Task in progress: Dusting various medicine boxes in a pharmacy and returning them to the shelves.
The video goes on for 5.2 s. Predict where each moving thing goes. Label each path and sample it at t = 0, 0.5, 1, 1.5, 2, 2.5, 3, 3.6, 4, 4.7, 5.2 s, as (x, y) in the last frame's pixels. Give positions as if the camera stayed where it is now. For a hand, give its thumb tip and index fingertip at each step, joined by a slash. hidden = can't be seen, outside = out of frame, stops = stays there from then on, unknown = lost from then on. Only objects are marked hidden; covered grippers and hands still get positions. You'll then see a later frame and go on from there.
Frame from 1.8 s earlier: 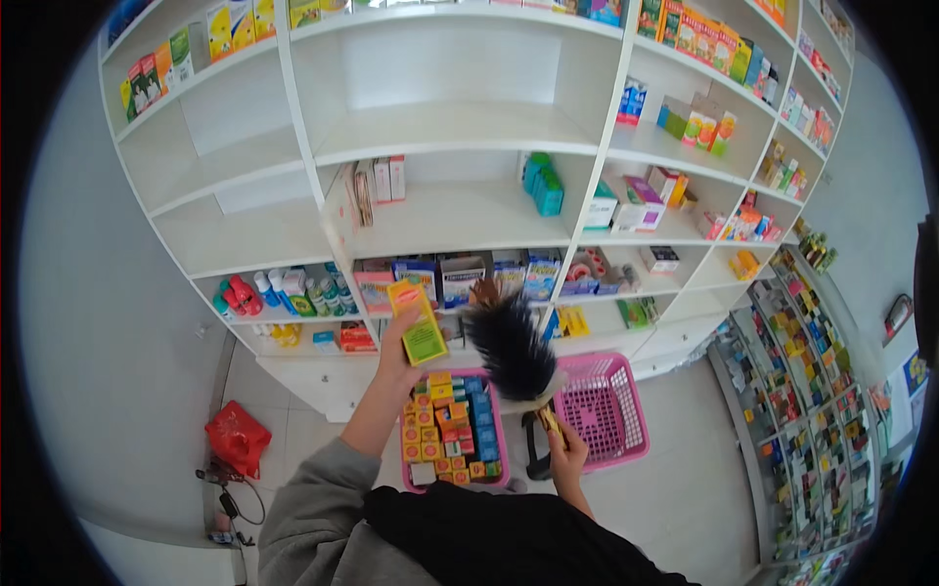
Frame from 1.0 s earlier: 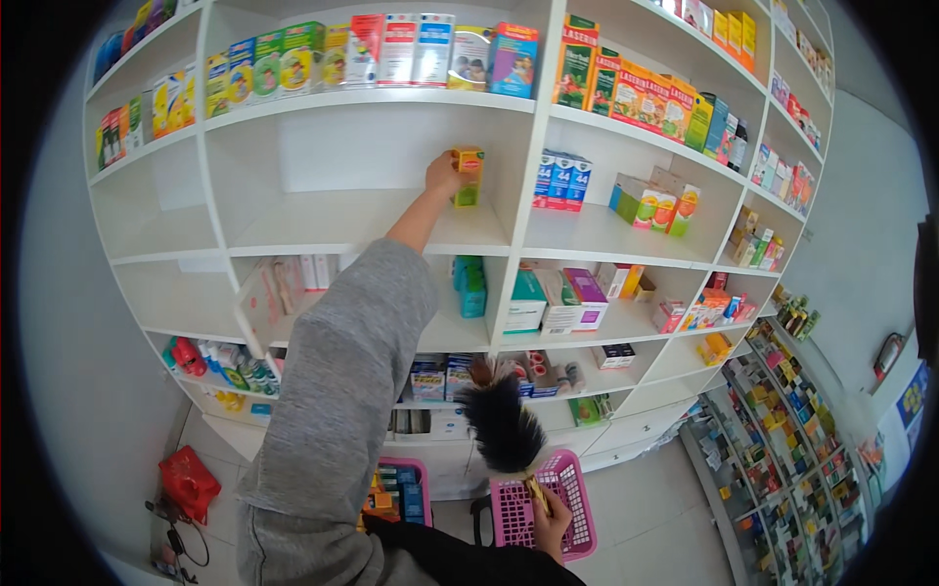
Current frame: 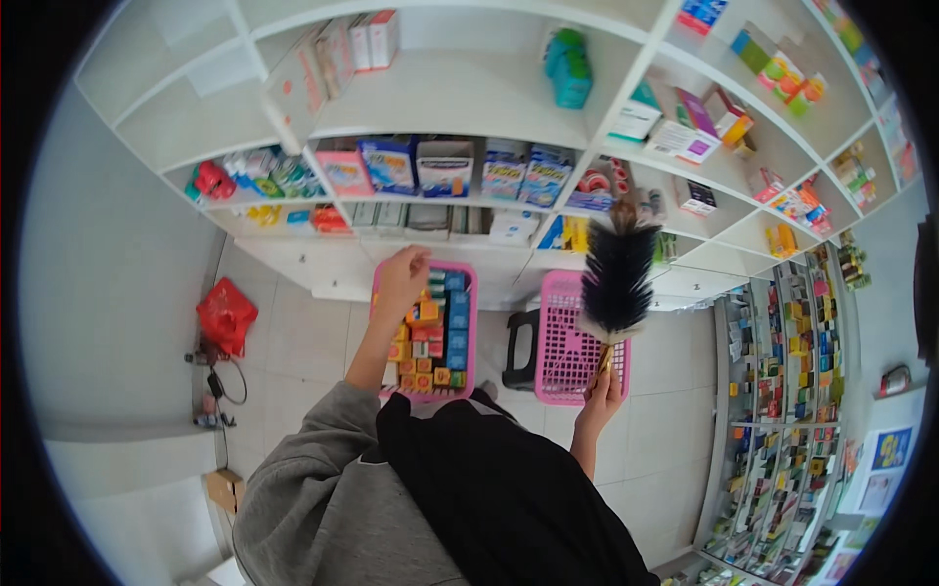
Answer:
black feather duster: (616, 281) (506, 321) (539, 344) (479, 310) (421, 332) (400, 383) (427, 333) (429, 348) (428, 350) (413, 384) (410, 383)
yellow-green medicine box: hidden hidden (430, 320) (410, 324) (389, 362) (393, 333) (388, 364) (391, 366) (388, 372) (395, 342) (401, 339)
left hand: (426, 260)/(427, 251) (427, 326)/(429, 313) (436, 332)/(441, 316) (389, 303)/(413, 303) (367, 350)/(395, 329) (367, 327)/(400, 336) (371, 328)/(401, 330) (369, 331)/(399, 329) (367, 336)/(401, 330) stops
right hand: (604, 373)/(601, 363) (529, 403)/(518, 398) (546, 426)/(533, 420) (517, 396)/(510, 377) (500, 402)/(490, 389) (501, 402)/(492, 387) (511, 403)/(501, 385) (514, 408)/(505, 394) stops

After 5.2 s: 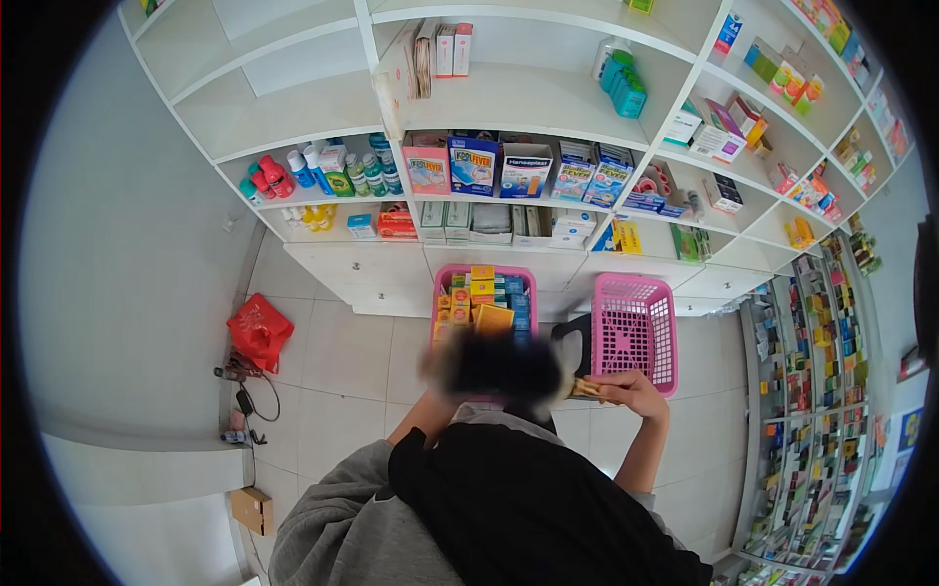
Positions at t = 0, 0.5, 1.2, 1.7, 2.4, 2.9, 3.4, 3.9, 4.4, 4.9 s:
black feather duster: (502, 366) (523, 329) (490, 404) (523, 334) (503, 394) (526, 333) (492, 349) (506, 328) (486, 368) (504, 316)
yellow-green medicine box: (494, 322) (482, 371) (488, 344) (484, 363) (490, 338) (491, 356) (478, 349) (466, 343) (466, 323) (478, 354)
left hand: (460, 322)/(496, 320) (466, 334)/(508, 331) (464, 331)/(495, 327) (458, 331)/(488, 327) (467, 329)/(494, 325) (471, 325)/(500, 325) (454, 327)/(477, 318) (449, 328)/(470, 317) (443, 319)/(474, 309) (460, 321)/(481, 312)
right hand: (601, 384)/(589, 371) (612, 387)/(600, 374) (597, 400)/(584, 385) (609, 390)/(599, 377) (605, 385)/(594, 374) (609, 385)/(599, 372) (591, 378)/(582, 363) (577, 384)/(572, 370) (581, 388)/(574, 375) (586, 371)/(579, 361)

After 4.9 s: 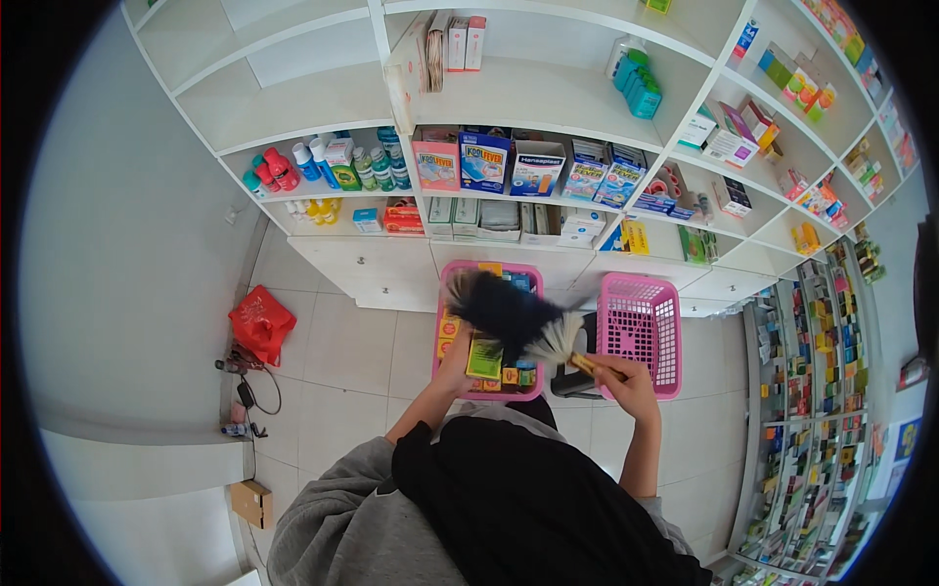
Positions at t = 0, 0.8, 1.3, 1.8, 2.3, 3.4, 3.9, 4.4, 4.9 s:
black feather duster: (514, 316) (528, 338) (513, 395) (559, 326) (533, 323) (509, 397) (510, 343) (502, 374) (526, 339)
yellow-green medicine box: (486, 355) (488, 358) (495, 334) (491, 358) (492, 363) (495, 341) (465, 360) (484, 316) (487, 362)
left hand: (468, 320)/(489, 311) (476, 318)/(494, 310) (497, 330)/(507, 310) (494, 345)/(494, 318) (495, 350)/(495, 324) (464, 331)/(500, 333) (449, 317)/(484, 313) (463, 321)/(489, 314) (476, 325)/(503, 321)
right hand: (595, 374)/(588, 364) (621, 380)/(612, 369) (618, 393)/(608, 384) (633, 374)/(625, 360) (618, 378)/(610, 366) (615, 397)/(607, 385) (599, 399)/(592, 387) (608, 380)/(602, 367) (627, 378)/(621, 366)

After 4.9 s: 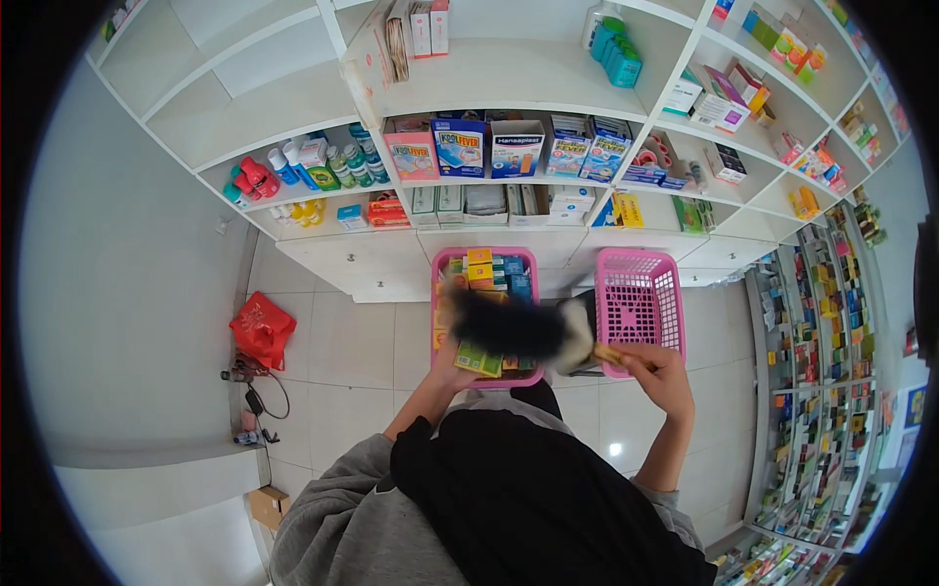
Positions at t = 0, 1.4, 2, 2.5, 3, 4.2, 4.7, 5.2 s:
black feather duster: (516, 328) (526, 300) (699, 187) (724, 225) (700, 217) (609, 264) (545, 263) (544, 316)
yellow-green medicine box: (480, 353) hidden outside outside hidden hidden outside outside
large orange-yellow medicine box: (480, 272) (480, 272) (480, 272) (480, 272) (480, 272) (473, 279) (493, 284) (518, 285)
left hand: (466, 316)/(494, 310) (510, 341)/(505, 298) outside outside (645, 9)/outside (491, 283)/(457, 275) (466, 265)/(487, 251) (482, 277)/(518, 269)
right hand: (624, 363)/(617, 350) (630, 334)/(622, 320) (724, 278)/(718, 264) (734, 305)/(728, 294) (717, 298)/(709, 289) (646, 333)/(636, 335) (622, 317)/(610, 308) (643, 314)/(633, 299)

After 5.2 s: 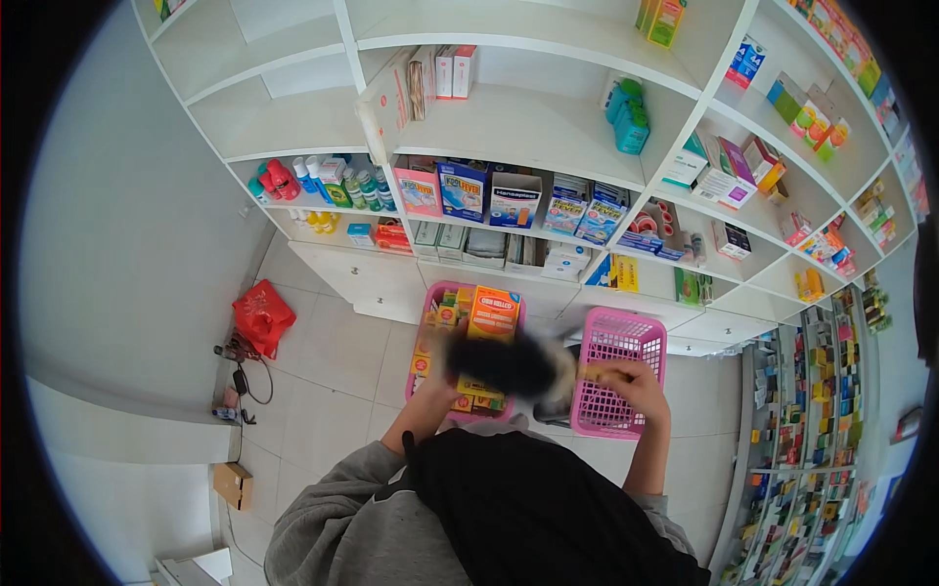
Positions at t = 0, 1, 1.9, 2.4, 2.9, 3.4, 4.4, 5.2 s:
black feather duster: (506, 365) (462, 429) (461, 340) (464, 365) (460, 395) (486, 341) (488, 332) (489, 348)
large orange-yellow medicine box: (490, 331) (448, 361) (427, 374) (428, 362) (430, 344) (425, 374) (425, 374) (432, 386)
left hand: (457, 318)/(492, 316) (427, 338)/(464, 340) (415, 331)/(451, 335) (417, 332)/(454, 341) (415, 337)/(453, 344) (420, 335)/(453, 341) (403, 333)/(437, 338) (414, 345)/(452, 352)
right hand: (601, 380)/(595, 364) (570, 410)/(562, 396) (548, 400)/(544, 382) (550, 417)/(542, 404) (552, 417)/(548, 401) (553, 412)/(546, 398) (546, 412)/(541, 397) (560, 421)/(554, 408)

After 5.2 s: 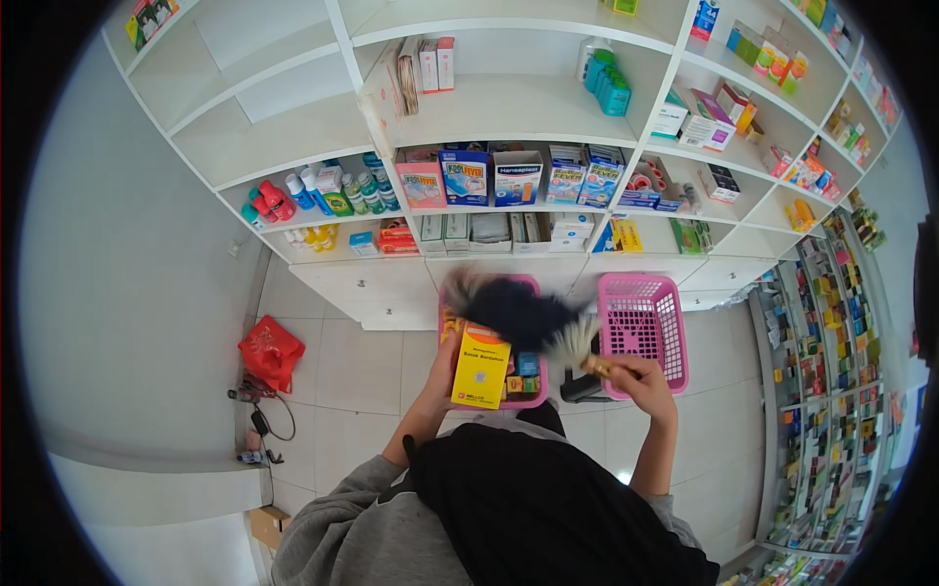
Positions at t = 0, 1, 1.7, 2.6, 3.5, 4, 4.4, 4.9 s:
black feather duster: (525, 318) (512, 321) (499, 398) (620, 237) (480, 304) (481, 302) (498, 285) (533, 276)
large orange-yellow medicine box: (481, 363) (482, 371) (485, 338) (488, 338) hidden hidden (465, 326) (493, 356)
left hand: (450, 329)/(488, 331) (457, 337)/(494, 334) (449, 335)/(493, 327) (492, 347)/(481, 318) (482, 346)/(476, 326) (482, 344)/(471, 317) (475, 345)/(464, 320) (484, 333)/(473, 299)
right hand: (610, 374)/(600, 363) (607, 382)/(598, 368) (611, 385)/(600, 372) (630, 355)/(631, 332) (547, 382)/(544, 351) (543, 379)/(544, 347) (553, 367)/(556, 337) (589, 344)/(576, 336)

